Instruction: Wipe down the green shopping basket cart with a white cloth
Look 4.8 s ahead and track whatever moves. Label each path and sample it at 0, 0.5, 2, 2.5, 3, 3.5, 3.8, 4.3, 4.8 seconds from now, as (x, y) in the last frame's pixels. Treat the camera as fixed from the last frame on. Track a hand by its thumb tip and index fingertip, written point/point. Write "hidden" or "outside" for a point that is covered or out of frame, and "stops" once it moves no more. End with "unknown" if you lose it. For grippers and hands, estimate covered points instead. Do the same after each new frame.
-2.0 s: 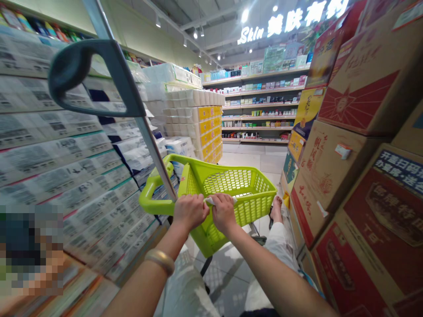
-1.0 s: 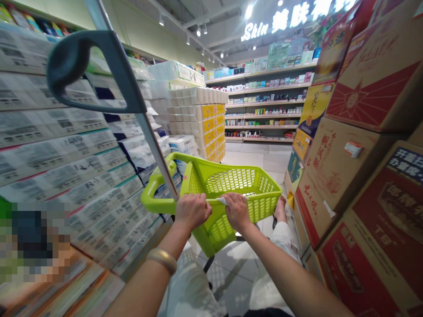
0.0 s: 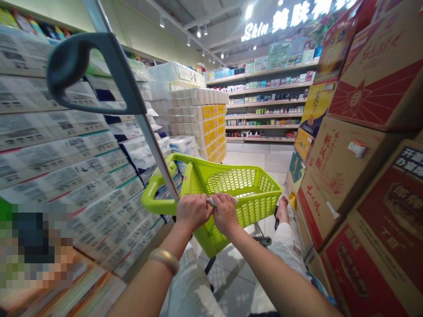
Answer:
white cloth: (212, 202) (222, 200) (211, 202) (224, 200) (235, 200) (223, 201) (223, 201) (238, 200) (230, 201)
right hand: (214, 204)/(208, 199) (225, 203)/(218, 198) (210, 205)/(204, 201) (229, 203)/(221, 199) (239, 202)/(232, 198) (229, 204)/(221, 200) (227, 204)/(219, 199) (243, 202)/(236, 199) (235, 204)/(227, 200)

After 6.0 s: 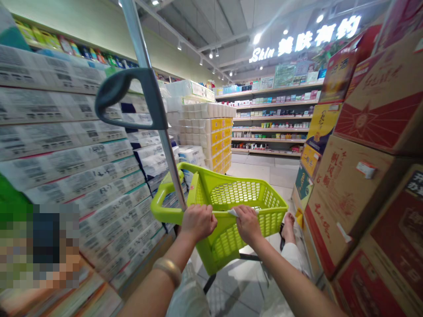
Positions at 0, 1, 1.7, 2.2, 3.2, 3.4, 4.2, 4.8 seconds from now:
white cloth: (233, 212) (224, 210) (227, 208) (245, 210) (228, 212) (233, 215) (246, 219) (232, 217)
left hand: (211, 215)/(208, 217) (213, 213)/(210, 214) (212, 211)/(208, 211) (210, 213)/(209, 201) (222, 227)/(223, 211) (221, 227)/(221, 210) (218, 228)/(217, 212) (217, 228)/(216, 212)
right hand: (238, 216)/(230, 211) (230, 213)/(222, 210) (232, 212)/(225, 208) (250, 214)/(243, 210) (230, 216)/(224, 212) (239, 219)/(232, 213) (251, 222)/(244, 216) (238, 221)/(231, 215)

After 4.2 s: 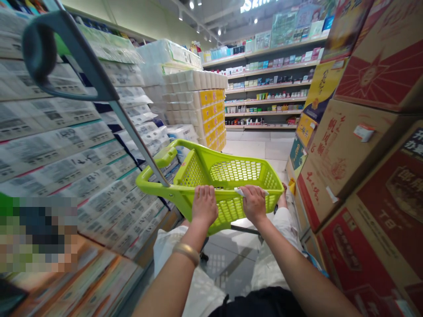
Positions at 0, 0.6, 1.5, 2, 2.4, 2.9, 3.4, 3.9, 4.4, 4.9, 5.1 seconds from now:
white cloth: (241, 192) (227, 191) (245, 189) (227, 190) (230, 190) (246, 190) (227, 191) (229, 190) (246, 188) (245, 190) (251, 188)
right hand: (245, 194)/(238, 189) (232, 194)/(225, 189) (249, 192)/(243, 187) (234, 195)/(226, 189) (234, 193)/(229, 188) (250, 193)/(244, 188) (233, 195)/(226, 190) (234, 194)/(228, 189) (249, 192)/(244, 188) (250, 193)/(243, 189) (254, 191)/(249, 187)

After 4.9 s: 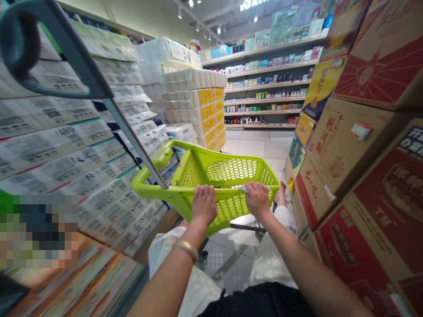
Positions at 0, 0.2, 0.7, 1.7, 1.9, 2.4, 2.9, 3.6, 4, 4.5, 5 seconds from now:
green shopping basket cart: (217, 180) (217, 179) (216, 181) (216, 182) (216, 182) (213, 183) (209, 188) (205, 189) stops
white cloth: (244, 188) (250, 186) (256, 188) (241, 192) (232, 194) (247, 194) (262, 193) (261, 195) (244, 200) (241, 200) (245, 198)
left hand: (213, 201)/(211, 188) (216, 202)/(214, 187) (216, 204)/(219, 189) (218, 204)/(220, 192) (217, 205)/(219, 192) (233, 209)/(234, 190) (230, 211)/(231, 199) (226, 212)/(228, 202) stops
right hand: (249, 191)/(242, 187) (253, 190)/(247, 186) (260, 191)/(254, 186) (244, 195)/(239, 191) (236, 197)/(230, 191) (250, 196)/(245, 192) (266, 196)/(260, 192) (263, 197)/(258, 194) (250, 203)/(241, 197) (244, 202)/(236, 197) (250, 201)/(243, 197)

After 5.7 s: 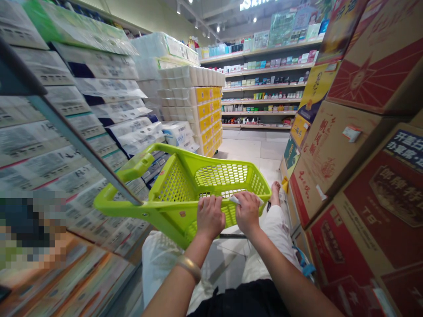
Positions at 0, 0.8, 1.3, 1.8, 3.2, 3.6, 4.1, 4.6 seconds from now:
white cloth: (235, 200) (227, 202) (252, 195) (247, 198) (256, 196) (235, 202) (243, 199) (257, 196)
right hand: (241, 203)/(233, 196) (234, 205)/(225, 198) (256, 199)/(249, 194) (253, 201)/(245, 195) (260, 200)/(253, 195) (240, 205)/(231, 199) (248, 202)/(240, 196) (262, 199)/(254, 195)

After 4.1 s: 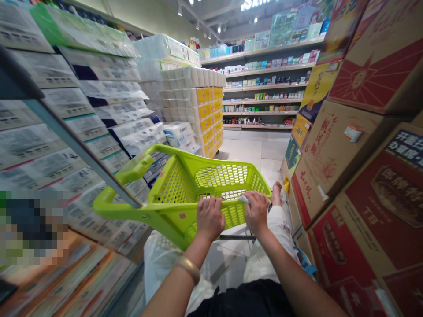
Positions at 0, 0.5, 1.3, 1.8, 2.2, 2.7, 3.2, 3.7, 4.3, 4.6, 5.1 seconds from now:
green shopping basket cart: (198, 190) (199, 191) (211, 180) (219, 176) (221, 175) stops
white cloth: (244, 199) (258, 196) (265, 198) (250, 207) (234, 220) (254, 198) (258, 199) (253, 200) (263, 195) (232, 214) (230, 215)
left hand: (219, 214)/(221, 202) (219, 215)/(222, 203) (225, 207)/(227, 190) (212, 200)/(213, 178) (216, 203)/(221, 186) (224, 213)/(232, 205) (229, 211)/(235, 202) (228, 207)/(234, 198) (228, 216)/(226, 197) (233, 218)/(226, 200) (230, 221)/(228, 204)
right hand: (248, 202)/(241, 196) (262, 199)/(254, 195) (270, 200)/(262, 195) (255, 211)/(246, 203) (239, 221)/(229, 216) (257, 203)/(249, 198) (260, 200)/(254, 202) (257, 201)/(251, 201) (266, 198)/(259, 192) (236, 217)/(226, 212) (235, 218)/(226, 212)

